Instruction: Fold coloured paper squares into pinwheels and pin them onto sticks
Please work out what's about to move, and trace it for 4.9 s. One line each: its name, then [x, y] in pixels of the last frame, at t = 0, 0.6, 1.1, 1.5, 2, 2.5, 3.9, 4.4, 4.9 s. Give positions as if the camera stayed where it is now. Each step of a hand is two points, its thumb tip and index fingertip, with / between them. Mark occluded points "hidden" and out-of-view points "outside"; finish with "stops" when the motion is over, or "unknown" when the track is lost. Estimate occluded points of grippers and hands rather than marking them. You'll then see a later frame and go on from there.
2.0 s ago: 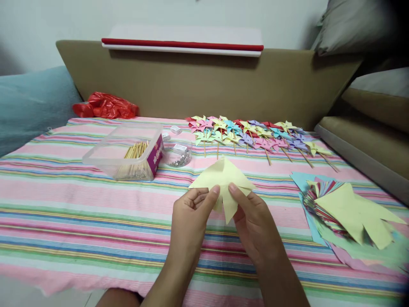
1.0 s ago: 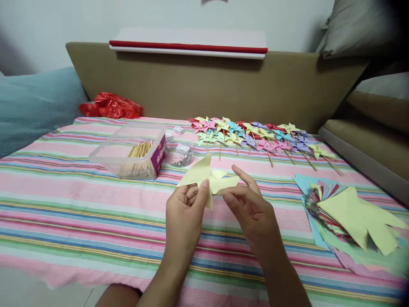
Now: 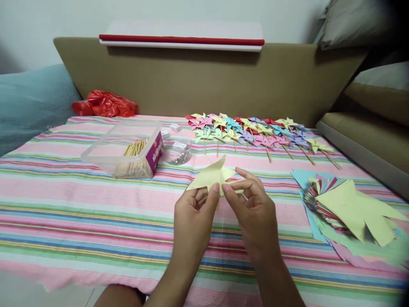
yellow paper pinwheel: [217, 178] [222, 182] [224, 203] [229, 183] [225, 182] [203, 175] [219, 179] [217, 179] [224, 204]
left hand: [223, 184]/[222, 196] [224, 187]/[218, 200] [225, 202]/[217, 209] [223, 194]/[215, 180] [221, 185]/[219, 193] [200, 174]/[199, 180] [221, 184]/[217, 195] [216, 180]/[212, 192] [224, 202]/[220, 199]
right hand: [225, 186]/[228, 191] [250, 175]/[231, 175] [226, 203]/[220, 201] [231, 187]/[223, 185] [226, 185]/[222, 183] [210, 203]/[207, 193] [221, 188]/[223, 191] [240, 183]/[247, 186] [223, 203]/[216, 199]

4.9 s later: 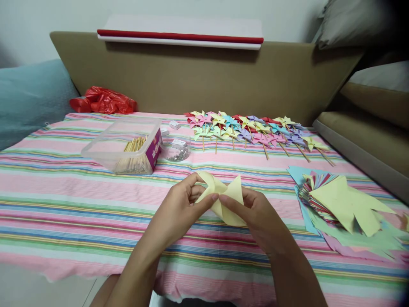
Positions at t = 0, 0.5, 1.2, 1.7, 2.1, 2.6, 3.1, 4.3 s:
yellow paper pinwheel: [221, 197] [223, 186] [217, 176] [203, 174] [209, 173] [216, 174] [218, 174] [98, 135]
left hand: [221, 194]/[217, 193] [220, 192]/[210, 171] [214, 176]/[215, 182] [201, 171]/[203, 174] [212, 175]/[211, 184] [219, 178]/[218, 186] [219, 179]/[219, 185] [98, 137]/[100, 142]
right hand: [221, 196]/[214, 193] [224, 188]/[219, 182] [226, 180]/[222, 169] [208, 199]/[206, 196] [222, 186]/[221, 185] [222, 184]/[223, 185] [221, 184]/[223, 187] [187, 142]/[184, 143]

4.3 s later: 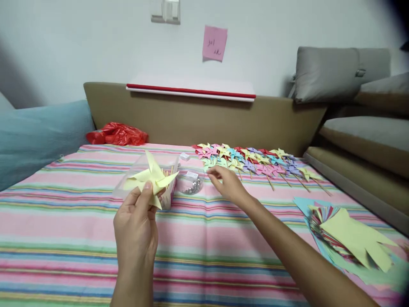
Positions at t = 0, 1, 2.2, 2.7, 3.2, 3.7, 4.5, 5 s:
yellow paper pinwheel: [152, 179] [133, 184] [226, 195] [225, 196] [225, 197] [246, 211] [252, 210] [254, 213]
left hand: [154, 181]/[151, 184] [135, 187]/[134, 182] [228, 198]/[223, 202] [226, 199]/[224, 203] [226, 200]/[224, 204] [243, 215]/[240, 222] [253, 215]/[251, 221] [256, 220]/[253, 225]
right hand: [211, 177]/[206, 178] [189, 180]/[190, 179] [255, 228]/[250, 220] [259, 232]/[251, 224] [268, 231]/[260, 231] [266, 231]/[266, 232] [263, 222]/[258, 223] [264, 222]/[258, 224]

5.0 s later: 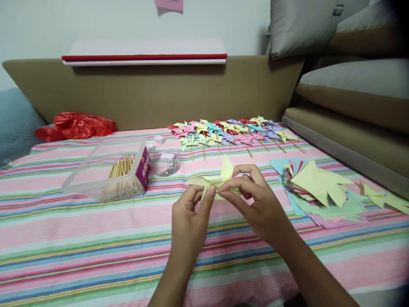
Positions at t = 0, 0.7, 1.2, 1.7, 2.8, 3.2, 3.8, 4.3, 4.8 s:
yellow paper pinwheel: [215, 183] [217, 182] [218, 183] [223, 185] [223, 191] [222, 193] [226, 201] [226, 186] [233, 190]
left hand: [216, 189]/[216, 194] [217, 191]/[217, 194] [220, 192]/[220, 193] [221, 193]/[222, 188] [216, 195]/[219, 193] [212, 195]/[217, 191] [211, 203]/[221, 198] [206, 184]/[214, 189] [222, 197]/[222, 190]
right hand: [225, 190]/[219, 193] [223, 189]/[223, 192] [226, 189]/[226, 191] [226, 189]/[225, 186] [225, 189]/[226, 193] [227, 190]/[222, 191] [228, 198]/[226, 198] [222, 187]/[220, 183] [231, 189]/[231, 187]

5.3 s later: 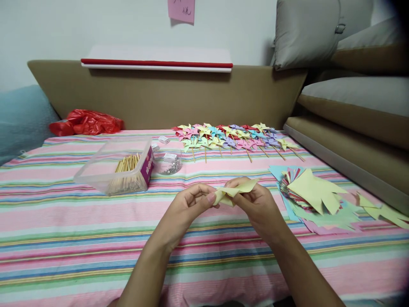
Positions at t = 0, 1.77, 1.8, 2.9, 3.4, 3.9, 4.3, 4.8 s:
yellow paper pinwheel: [231, 192] [233, 171] [231, 171] [237, 205] [233, 197] stops
right hand: [227, 191]/[227, 190] [233, 170]/[233, 178] [233, 171]/[232, 178] [237, 201]/[240, 201] [239, 194]/[233, 196] [241, 189]/[234, 192] [242, 190]/[234, 194] [235, 192]/[233, 191]

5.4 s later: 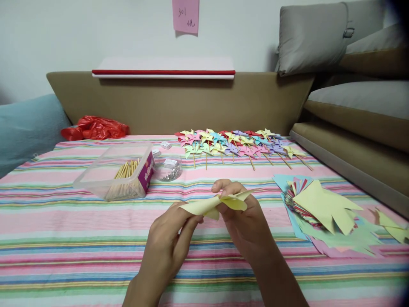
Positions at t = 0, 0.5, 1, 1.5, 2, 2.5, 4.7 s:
yellow paper pinwheel: [217, 203] [215, 194] [213, 188] [213, 188] [212, 188] [206, 183] hidden
left hand: [193, 216]/[204, 218] [193, 212]/[200, 217] [196, 209]/[202, 216] [198, 211]/[202, 216] [199, 210]/[203, 217] [200, 203]/[201, 214] [255, 243]/[255, 258]
right hand: [219, 203]/[224, 201] [212, 199]/[216, 196] [213, 192]/[210, 187] [213, 190]/[209, 186] [212, 189]/[208, 187] [214, 188]/[212, 183] [341, 172]/[332, 176]

